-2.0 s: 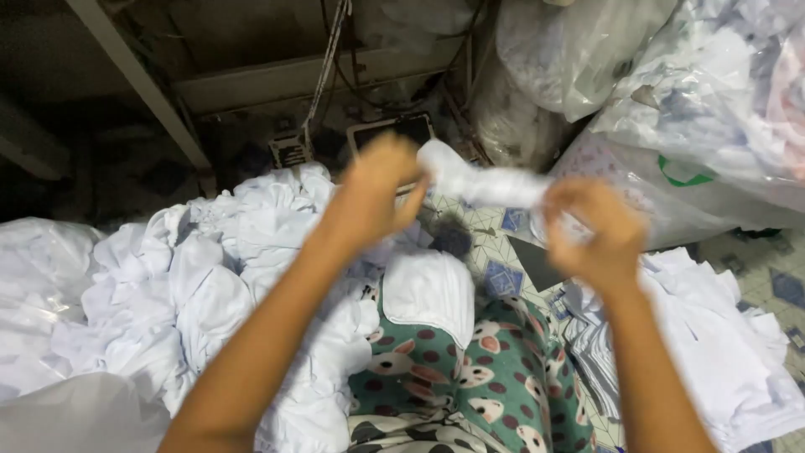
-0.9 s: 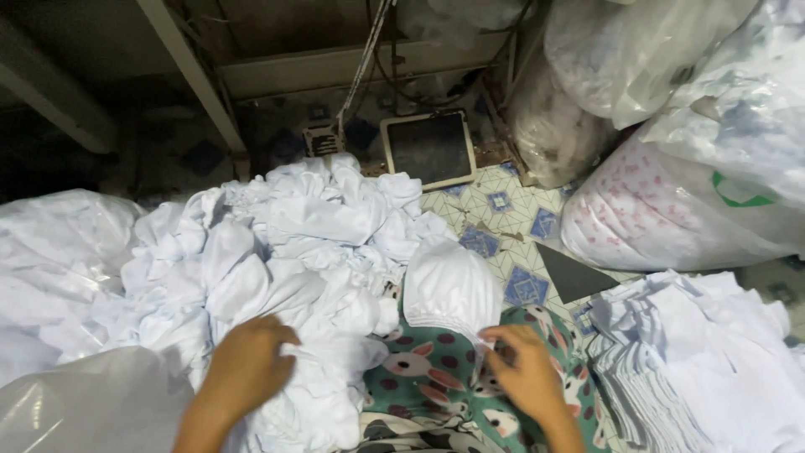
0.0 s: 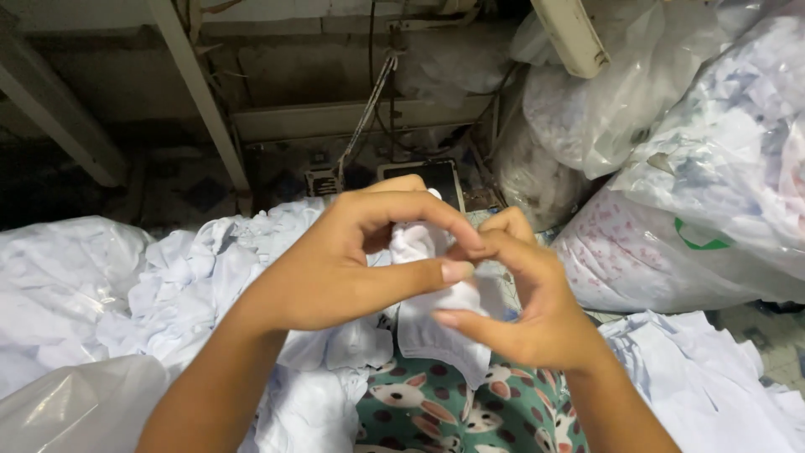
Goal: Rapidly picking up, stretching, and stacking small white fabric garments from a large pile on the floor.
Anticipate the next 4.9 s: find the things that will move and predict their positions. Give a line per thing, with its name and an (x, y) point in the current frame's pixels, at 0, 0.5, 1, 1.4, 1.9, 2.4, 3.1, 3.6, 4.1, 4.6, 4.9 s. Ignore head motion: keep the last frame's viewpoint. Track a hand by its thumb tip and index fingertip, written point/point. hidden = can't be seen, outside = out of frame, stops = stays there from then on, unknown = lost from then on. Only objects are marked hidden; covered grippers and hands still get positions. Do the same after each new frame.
small white shorts: (430, 271) (426, 301) (521, 311) (494, 338) (536, 347) (543, 230) (452, 307) stops
small white shorts: hidden hidden hidden hidden hidden hidden hidden (352, 328) (504, 392) (544, 374) (497, 358)
left hand: (453, 275)/(471, 249) (435, 244)/(439, 224) (541, 285)/(526, 270) (406, 280)/(380, 288) (388, 312)/(372, 312) (485, 161)/(500, 150) (397, 348)/(410, 333) (327, 350)/(329, 337) (402, 376)/(416, 341) (429, 354)/(449, 337) (481, 319)/(504, 277)
right hand: (447, 321)/(447, 250) (526, 281)/(510, 279) (547, 298)/(547, 281) (659, 346)/(665, 324) (732, 398)/(725, 370) (638, 206)/(651, 191) (490, 382)/(487, 353) (436, 357)/(429, 329) (503, 338)/(511, 338) (721, 335)/(720, 361) (520, 379)/(558, 303)

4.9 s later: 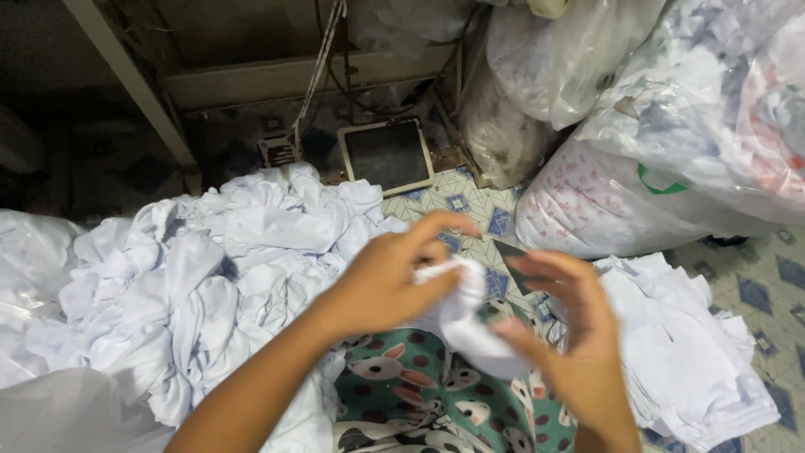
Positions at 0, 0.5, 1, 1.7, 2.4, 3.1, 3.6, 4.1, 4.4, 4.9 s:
small white shorts: (468, 315) (533, 334) (505, 337) (456, 181) (421, 270) (394, 262) stops
small white shorts: hidden hidden hidden hidden hidden (209, 342) (169, 357) (403, 310) (397, 306) (471, 308)
left hand: (452, 276)/(474, 231) (450, 306)/(430, 278) (408, 279)/(410, 263) (412, 230)/(408, 227) (354, 301)/(363, 273) (224, 298)/(208, 302) outside (384, 307)/(384, 295) (365, 307)/(358, 295) (423, 385)/(425, 310)
right hand: (492, 332)/(529, 254) (638, 376)/(628, 358) (641, 410)/(659, 402) (520, 244)/(509, 243) (461, 336)/(455, 309) (401, 311)/(396, 290) (428, 315)/(414, 277) (449, 344)/(450, 247) (489, 314)/(497, 309) (538, 314)/(554, 316)

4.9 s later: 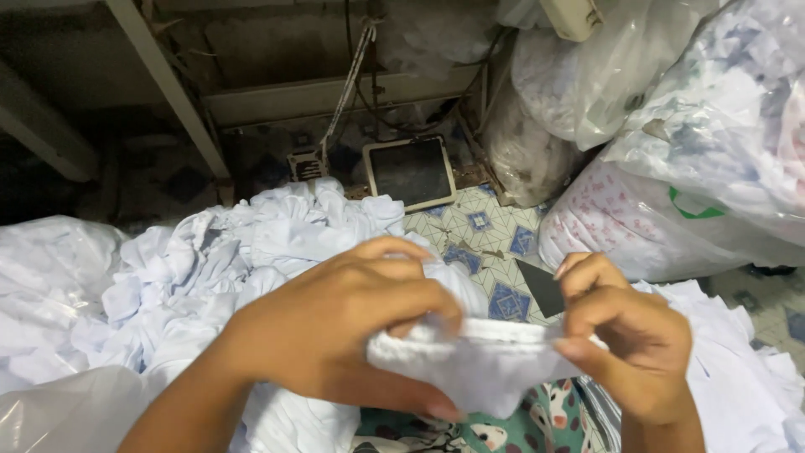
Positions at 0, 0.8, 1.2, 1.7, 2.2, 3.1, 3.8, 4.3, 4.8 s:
small white shorts: (484, 361) (504, 292) (501, 173) (428, 288) (421, 289) (421, 289) hidden hidden hidden
small white shorts: hidden hidden hidden hidden hidden (303, 296) (421, 343) (489, 335) (492, 246)
left hand: (438, 418)/(443, 340) (428, 267)/(409, 230) (444, 130)/(463, 110) (388, 332)/(399, 325) (226, 306)/(216, 323) (241, 290)/(273, 258) (398, 376)/(409, 270) (410, 300)/(406, 278) (448, 145)/(442, 137)
right hand: (559, 349)/(576, 353) (657, 305)/(654, 271) (592, 183)/(596, 186) (481, 357)/(478, 344) (490, 326)/(478, 320) (354, 367)/(351, 327) (552, 352)/(546, 352) (616, 336)/(620, 314) (607, 196)/(620, 191)

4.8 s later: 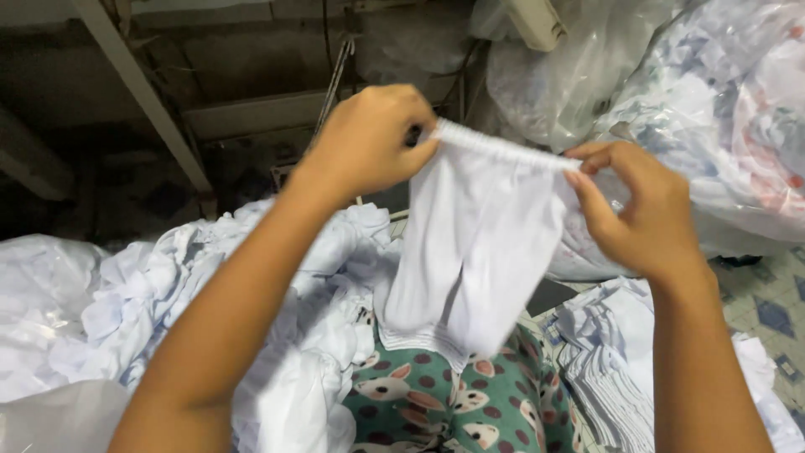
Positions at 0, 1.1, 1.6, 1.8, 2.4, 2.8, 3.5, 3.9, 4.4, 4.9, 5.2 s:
small white shorts: (475, 233) (415, 287) (415, 287) (415, 287) hidden hidden hidden hidden hidden hidden hidden
small white shorts: hidden (279, 327) (292, 328) (314, 338) (361, 328) (395, 371) (506, 304) (503, 230) (420, 257) (423, 290) (423, 290)
small white shorts: hidden hidden hidden hidden hidden hidden (372, 393) (372, 393) (372, 393) (374, 393) (387, 381)
left hand: (429, 140)/(423, 132) (274, 350)/(243, 328) (275, 345)/(275, 327) (303, 347)/(299, 335) (326, 302)/(317, 278) (438, 349)/(415, 330) (435, 247)/(423, 225) (465, 164)/(438, 147) (383, 302)/(383, 292) (371, 326)/(370, 297) (427, 358)/(430, 295)
right hand: (578, 182)/(589, 176) (427, 337)/(417, 324) (341, 356)/(328, 352) (333, 340)/(316, 307) (471, 349)/(478, 324) (511, 337)/(496, 327) (673, 337)/(679, 310) (621, 194)/(617, 137) (479, 310)/(475, 293) (417, 398)/(444, 418) (427, 376)/(414, 345)

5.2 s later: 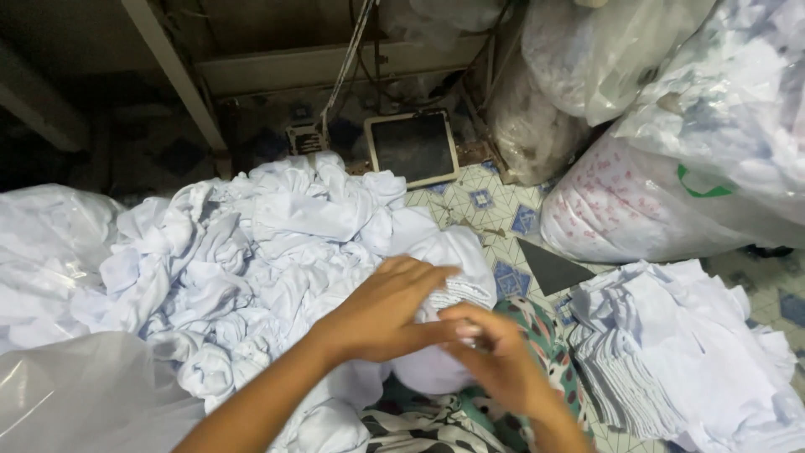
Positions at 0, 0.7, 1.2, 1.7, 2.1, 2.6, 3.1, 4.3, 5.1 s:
small white shorts: (430, 359) (563, 345) (557, 258) (456, 205) (443, 260) stops
small white shorts: hidden hidden hidden hidden hidden (375, 321) (305, 413) (391, 418) (439, 378)
left hand: (458, 335)/(458, 271) (473, 307)/(496, 290) (466, 142)/(437, 121) (407, 240)/(404, 234) (392, 291)/(399, 270) (378, 313)/(383, 296) (248, 442)/(233, 371) (370, 421)/(378, 393) (426, 368)/(435, 353)
right hand: (449, 351)/(438, 320) (669, 343)/(679, 313) (714, 182)/(737, 190) (509, 254)/(506, 250) (493, 309)/(486, 290) (414, 354)/(404, 301) outside/(367, 368) (425, 443)/(407, 422) (488, 376)/(479, 351)

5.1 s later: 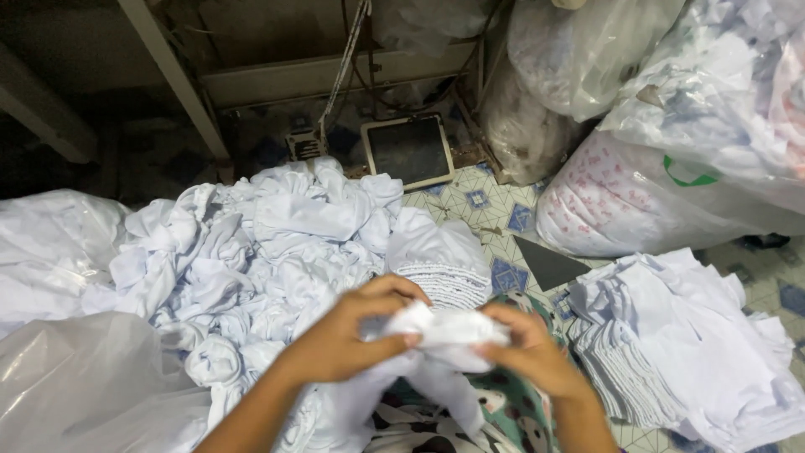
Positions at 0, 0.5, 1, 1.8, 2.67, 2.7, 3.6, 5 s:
small white shorts: (430, 352) (491, 334) (543, 291) (546, 263) (503, 250) (501, 258) (541, 282) (438, 239)
left hand: (416, 339)/(425, 326) (390, 323)/(412, 316) (359, 215)/(360, 197) (331, 299)/(329, 303) (500, 223)/(524, 201) (493, 225)/(524, 202) (408, 149)/(405, 145) (391, 271)/(402, 253)
right hand: (479, 352)/(470, 329) (574, 350)/(587, 350) (589, 266)/(597, 263) (535, 282)/(539, 277) (563, 286)/(536, 201) (549, 300)/(527, 211) (748, 354)/(742, 369) (488, 284)/(479, 264)

